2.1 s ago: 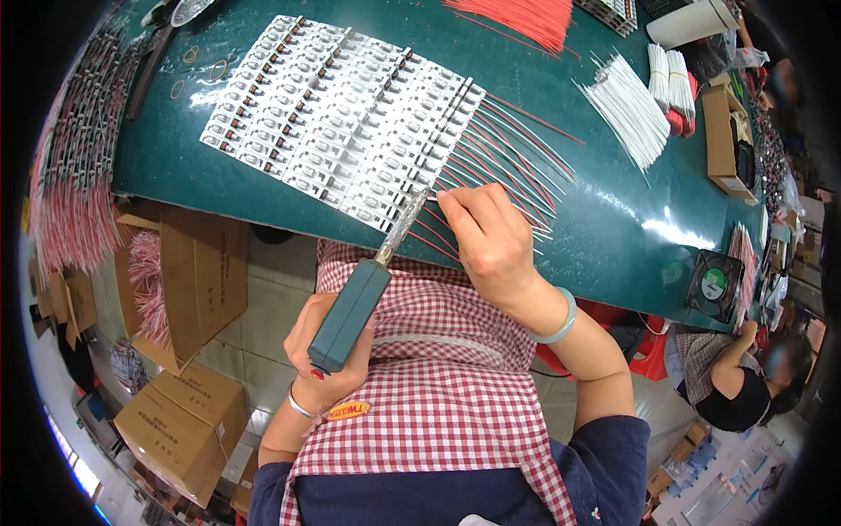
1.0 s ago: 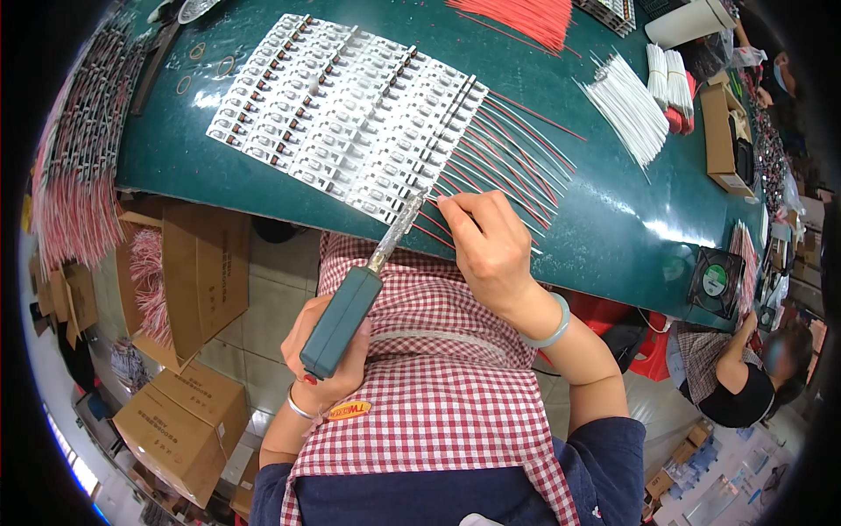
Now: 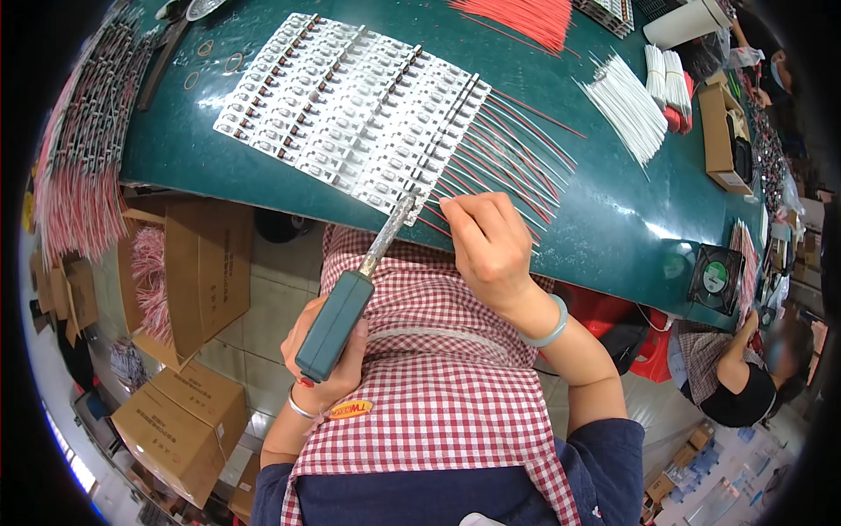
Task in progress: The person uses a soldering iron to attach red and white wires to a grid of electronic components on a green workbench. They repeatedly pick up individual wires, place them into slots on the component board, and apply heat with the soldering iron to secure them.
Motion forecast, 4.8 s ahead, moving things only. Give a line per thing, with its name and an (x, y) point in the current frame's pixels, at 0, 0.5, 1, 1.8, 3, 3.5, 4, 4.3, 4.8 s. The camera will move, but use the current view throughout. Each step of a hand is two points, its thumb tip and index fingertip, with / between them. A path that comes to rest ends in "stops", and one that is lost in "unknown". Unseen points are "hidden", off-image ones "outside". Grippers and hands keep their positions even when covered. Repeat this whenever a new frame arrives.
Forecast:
green soldering gun: (346, 304) (355, 298) (330, 306) (314, 294) (317, 305) (356, 309) (347, 317) (345, 317) (341, 321)
small bunch of white wires: hidden hidden hidden (610, 108) (528, 239) (522, 245) (522, 245) (521, 245) (514, 260)
left hand: (358, 325)/(347, 308) (365, 321)/(355, 308) (352, 323)/(340, 306) (342, 322)/(324, 297) (345, 334)/(329, 311) (363, 332)/(351, 315) (358, 332)/(348, 325) (357, 334)/(346, 322) (354, 339)/(342, 327)
right hand: (456, 218)/(450, 202) (457, 225)/(447, 203) (450, 229)/(447, 205) (597, 100)/(601, 98) (448, 225)/(438, 213) (444, 236)/(436, 215) unknown

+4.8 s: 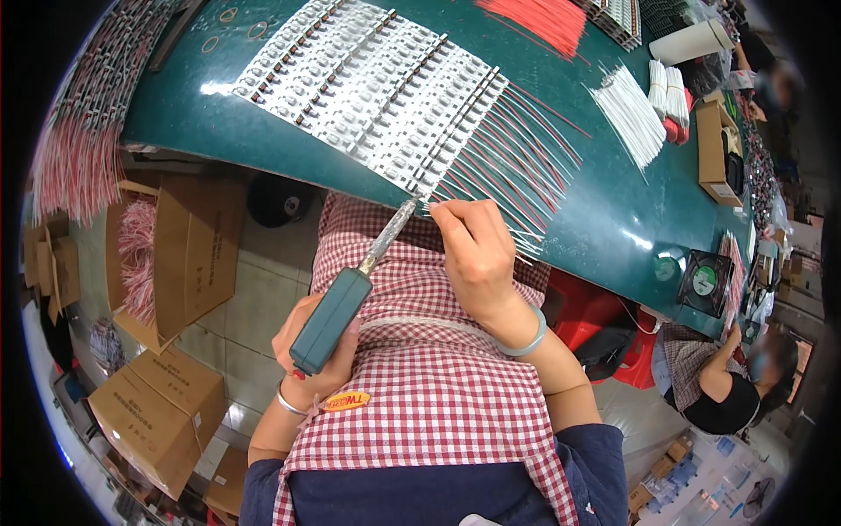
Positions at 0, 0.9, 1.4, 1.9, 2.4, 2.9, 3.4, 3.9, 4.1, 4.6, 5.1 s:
green soldering gun: (342, 300) (334, 299) (306, 253) (310, 209) (309, 172) (291, 167) (284, 156) (353, 104) (373, 102) (384, 104) (374, 109)
small bunch of white wires: (522, 246) (520, 253) (601, 170) hidden hidden hidden hidden hidden hidden hidden hidden
small bunch of red wires: hidden hidden hidden hidden (541, 21) (606, 33) (579, 45) (508, 86) stops
left hand: (353, 320)/(342, 306) (350, 321)/(337, 302) (332, 285)/(315, 256) (331, 240)/(314, 209) (330, 203)/(315, 169) (313, 199)/(291, 161) (311, 190)/(287, 148) (372, 140)/(356, 122) (385, 136)/(373, 121) (388, 139)/(378, 121) unknown
right hand: (443, 229)/(440, 205) (444, 230)/(438, 204) (577, 152)/(576, 142) (534, 57)/(538, 42) (522, 29)/(516, 19) (544, 22)/(531, 13) (513, 54)/(508, 52) (483, 91)/(474, 66) stops

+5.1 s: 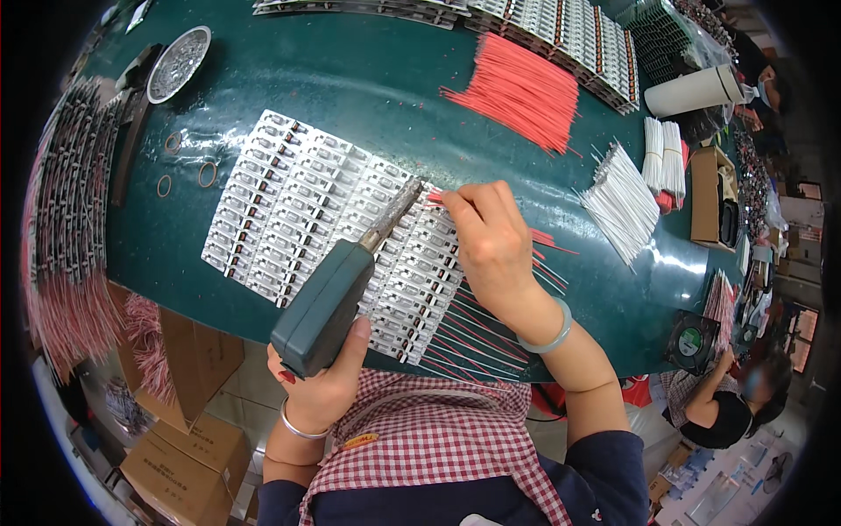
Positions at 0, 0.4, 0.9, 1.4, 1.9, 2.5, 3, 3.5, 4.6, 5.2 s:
green soldering gun: (354, 280) (347, 287) (355, 286) (330, 299) (344, 297) (338, 301) (330, 311) (341, 311) (333, 325) (335, 326)
small bunch of red wires: (488, 218) (484, 224) (483, 225) (482, 226) (475, 236) (475, 240) (473, 247) (471, 249) (467, 262) (465, 262)
right hand: (462, 224)/(453, 195) (459, 233)/(450, 204) (456, 233)/(449, 202) (456, 235)/(449, 204) (449, 241)/(441, 215) (450, 245)/(442, 217) (449, 257)/(442, 226) (444, 258)/(436, 228) (438, 267)/(432, 243) (440, 268)/(431, 241)

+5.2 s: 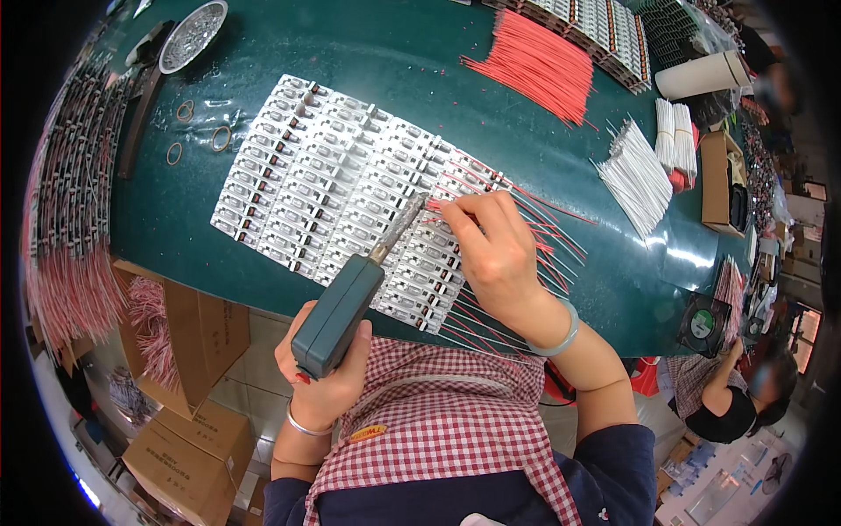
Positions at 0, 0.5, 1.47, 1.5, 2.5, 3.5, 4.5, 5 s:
green soldering gun: (350, 292) (337, 299) (353, 292) (353, 291) (329, 305) (331, 311) (343, 314) (324, 323)
small bunch of red wires: (486, 226) (486, 227) (483, 223) (483, 223) (481, 237) (479, 238) (476, 246) (476, 247)
left hand: (363, 324)/(350, 310) (358, 332)/(343, 314) (364, 322)/(353, 313) (364, 323)/(353, 313) (351, 337)/(331, 308) (350, 339)/(335, 321) (352, 344)/(343, 329) (347, 351)/(331, 331)
right hand: (459, 233)/(452, 204) (458, 233)/(452, 202) (453, 233)/(446, 206) (452, 232)/(445, 206) (449, 242)/(440, 213) (448, 240)/(441, 213) (445, 256)/(438, 228) (446, 256)/(437, 228)

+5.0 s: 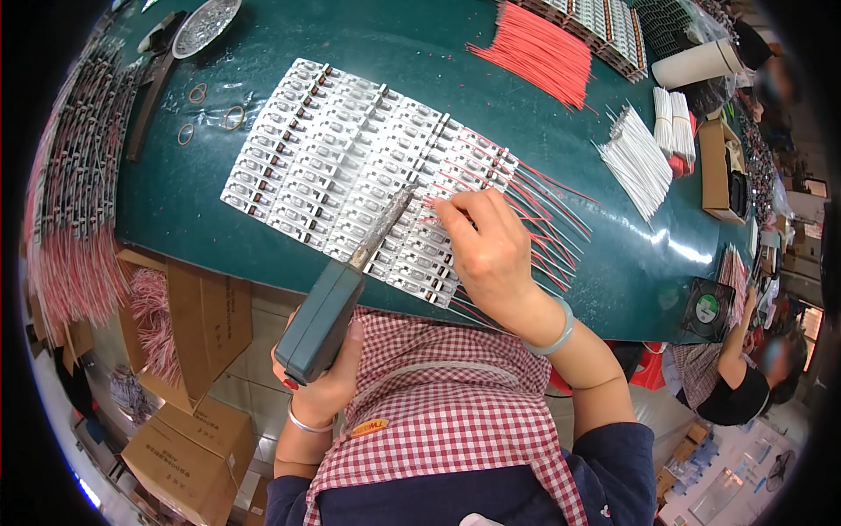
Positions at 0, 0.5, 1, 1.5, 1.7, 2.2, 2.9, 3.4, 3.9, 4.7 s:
green soldering gun: (331, 299) (335, 301) (344, 302) (325, 313) (329, 315) (340, 314) (327, 321) (319, 321) (336, 323) (320, 328)
small bunch of red wires: (484, 222) (480, 234) (479, 225) (478, 225) (478, 234) (475, 234) (474, 235) (470, 244) stops
left hand: (354, 328)/(338, 307) (355, 329)/(339, 308) (357, 329)/(346, 316) (347, 340)/(330, 320) (348, 339)/(333, 322) (352, 342)/(343, 325) (346, 343)/(333, 329) (343, 348)/(319, 326) (348, 349)/(337, 334) (340, 349)/(326, 334)
right hand: (454, 231)/(445, 203) (451, 243)/(442, 214) (450, 242)/(443, 215) (449, 242)/(442, 214) (451, 249)/(442, 219) (446, 252)/(438, 224) (446, 248)/(435, 222) (438, 251)/(428, 225) (433, 248)/(428, 233) (433, 246)/(428, 233)

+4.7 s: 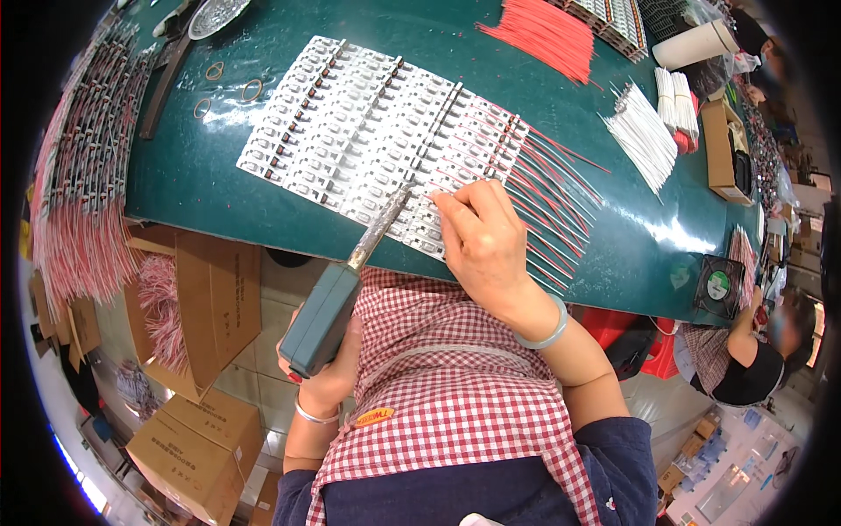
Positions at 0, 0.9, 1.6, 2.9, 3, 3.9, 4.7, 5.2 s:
green soldering gun: (331, 297) (345, 293) (306, 299) (192, 93) (186, 100) (229, 191) (281, 286) (351, 312)
white component grid board: (381, 146) (381, 146) (381, 146) (395, 147) stops
small bunch of red wires: hidden hidden hidden hidden hidden (531, 48) (561, 123) (497, 227)
left hand: (352, 320)/(337, 304) (359, 317)/(349, 306) (333, 313)/(308, 292) (187, 132)/(207, 102) (185, 143)/(205, 110) (247, 238)/(255, 199) (322, 341)/(311, 289) (382, 342)/(363, 324)
right hand: (446, 212)/(442, 198) (448, 210)/(442, 195) (451, 214)/(446, 196) (458, 281)/(459, 265) (467, 278)/(465, 261) (516, 38)/(518, 36) (541, 118)/(524, 106) (477, 227)/(463, 214)

